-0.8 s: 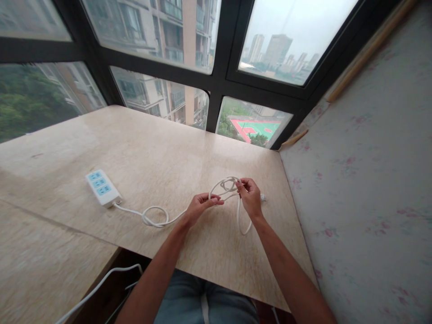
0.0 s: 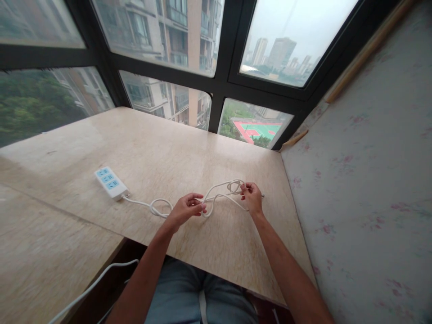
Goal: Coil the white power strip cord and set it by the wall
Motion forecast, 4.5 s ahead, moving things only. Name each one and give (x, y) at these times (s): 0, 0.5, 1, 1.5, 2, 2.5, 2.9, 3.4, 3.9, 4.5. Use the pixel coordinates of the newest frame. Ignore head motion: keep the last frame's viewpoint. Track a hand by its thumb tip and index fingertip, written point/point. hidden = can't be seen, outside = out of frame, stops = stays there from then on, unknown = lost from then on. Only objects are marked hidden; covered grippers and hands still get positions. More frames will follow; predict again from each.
white power strip with cord: (111, 183) (111, 184) (111, 187) (108, 189) (108, 191) (108, 187) (111, 186) (112, 186) (114, 186) (117, 186)
left hand: (207, 204)/(204, 199) (215, 223)/(216, 209) (236, 221)/(234, 214) (237, 215)/(238, 220) (216, 183)/(216, 192) (225, 165)/(211, 173) (222, 171)/(213, 171) (212, 177)/(205, 163) (239, 199)/(241, 193) (236, 195)/(236, 195)
right hand: (241, 183)/(242, 186) (243, 189)/(244, 191) (245, 196)/(246, 198) (247, 198)/(247, 200) (246, 197)/(249, 199) (244, 205)/(246, 204) (245, 206)/(247, 208) (248, 204)/(249, 206) (249, 207)/(249, 208) (251, 204)/(250, 200)

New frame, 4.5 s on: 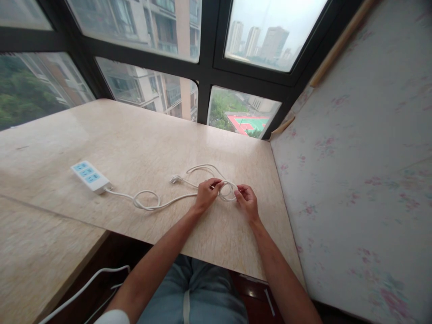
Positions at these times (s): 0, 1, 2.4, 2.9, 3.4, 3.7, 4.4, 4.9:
left hand: (223, 183)/(223, 183) (219, 179)/(219, 180) (221, 183)/(223, 181) (217, 180)/(219, 182) (218, 180)/(219, 183) (219, 181)/(219, 184) (216, 179)/(216, 183) (216, 178)/(215, 181)
right hand: (237, 191)/(237, 188) (228, 200)/(231, 202) (223, 189)/(225, 190) (231, 191)/(228, 190) (238, 198)/(236, 199) (226, 188)/(226, 186) (228, 186)/(226, 189) (236, 193)/(234, 194)

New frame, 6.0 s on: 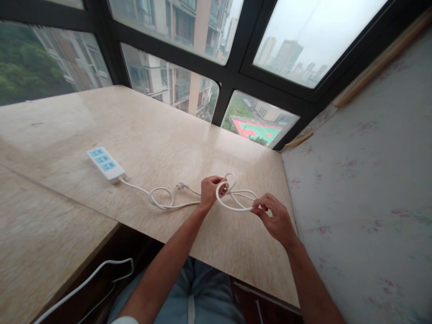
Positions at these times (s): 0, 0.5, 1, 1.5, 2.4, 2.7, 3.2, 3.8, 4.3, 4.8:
left hand: (227, 180)/(227, 183) (233, 186)/(233, 188) (226, 179)/(227, 180) (224, 177)/(224, 176) (215, 170)/(213, 172) (211, 168)/(212, 178) (226, 187)/(222, 179) (222, 190)/(224, 185) (223, 189)/(225, 190) (215, 187)/(216, 184)
right hand: (254, 207)/(253, 210) (238, 198)/(240, 198) (251, 189)/(249, 191) (291, 210)/(291, 208) (300, 220)/(301, 222) (300, 184)/(301, 188) (285, 168)/(289, 177) (263, 172)/(264, 171) (243, 192)/(244, 191) (254, 190)/(254, 192)

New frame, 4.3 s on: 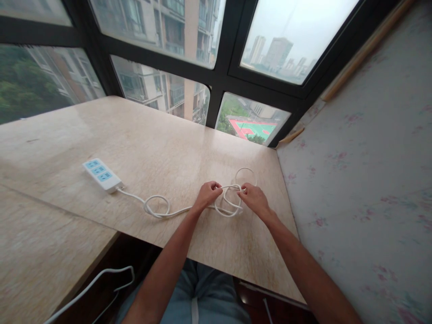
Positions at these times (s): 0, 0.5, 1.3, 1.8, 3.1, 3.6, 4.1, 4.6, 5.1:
left hand: (219, 190)/(221, 191) (211, 188)/(211, 186) (245, 176)/(249, 175) (229, 183)/(231, 182) (172, 155)/(168, 153) (180, 165)/(176, 166) unknown
right hand: (239, 192)/(240, 190) (250, 188)/(251, 190) (248, 190)/(248, 191) (249, 189)/(248, 190) (258, 189)/(260, 192) (262, 189)/(264, 193) (266, 191)/(270, 198) (257, 194)/(263, 194) (241, 223)/(243, 218)

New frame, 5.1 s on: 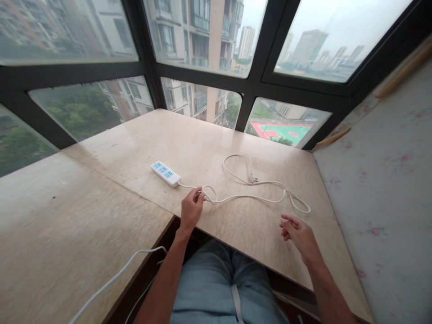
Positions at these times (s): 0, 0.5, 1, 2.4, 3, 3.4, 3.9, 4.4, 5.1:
white power strip with cord: (165, 174) (184, 183) (200, 189) (218, 198) (231, 206) (259, 212) (256, 202) (232, 185) (224, 180)
left hand: (204, 193)/(203, 188) (226, 206)/(227, 199) (216, 202)/(215, 196) (214, 203)/(216, 201) (224, 196)/(224, 196) (215, 196)/(216, 197) (218, 203)/(214, 200) (238, 219)/(230, 206) (237, 219)/(226, 200)
right hand: (279, 220)/(280, 216) (226, 205)/(224, 210) (254, 215)/(250, 216) (250, 218)/(246, 221) (261, 235)/(256, 236) (290, 224)/(289, 224) (281, 213)/(284, 217) (258, 210)/(256, 212) (255, 213)/(250, 206)

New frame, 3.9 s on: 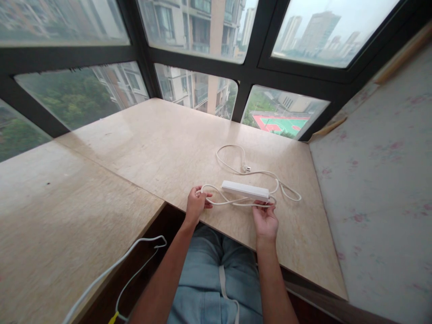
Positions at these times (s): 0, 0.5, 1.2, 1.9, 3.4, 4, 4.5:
white power strip with cord: (246, 191) (222, 174) (214, 168) (213, 165) (212, 160) (213, 159) (208, 164)
left hand: (208, 191)/(204, 188) (226, 206)/(219, 194) (226, 206)/(216, 188) (220, 192)/(212, 197) (218, 203)/(216, 208) (221, 174)/(226, 161) (222, 176)/(221, 169)
right hand: (270, 202)/(272, 205) (246, 198)/(245, 200) (244, 201)/(240, 195) (256, 206)/(258, 207) (263, 198)/(267, 192) (274, 201)/(271, 196) (263, 202)/(263, 199)

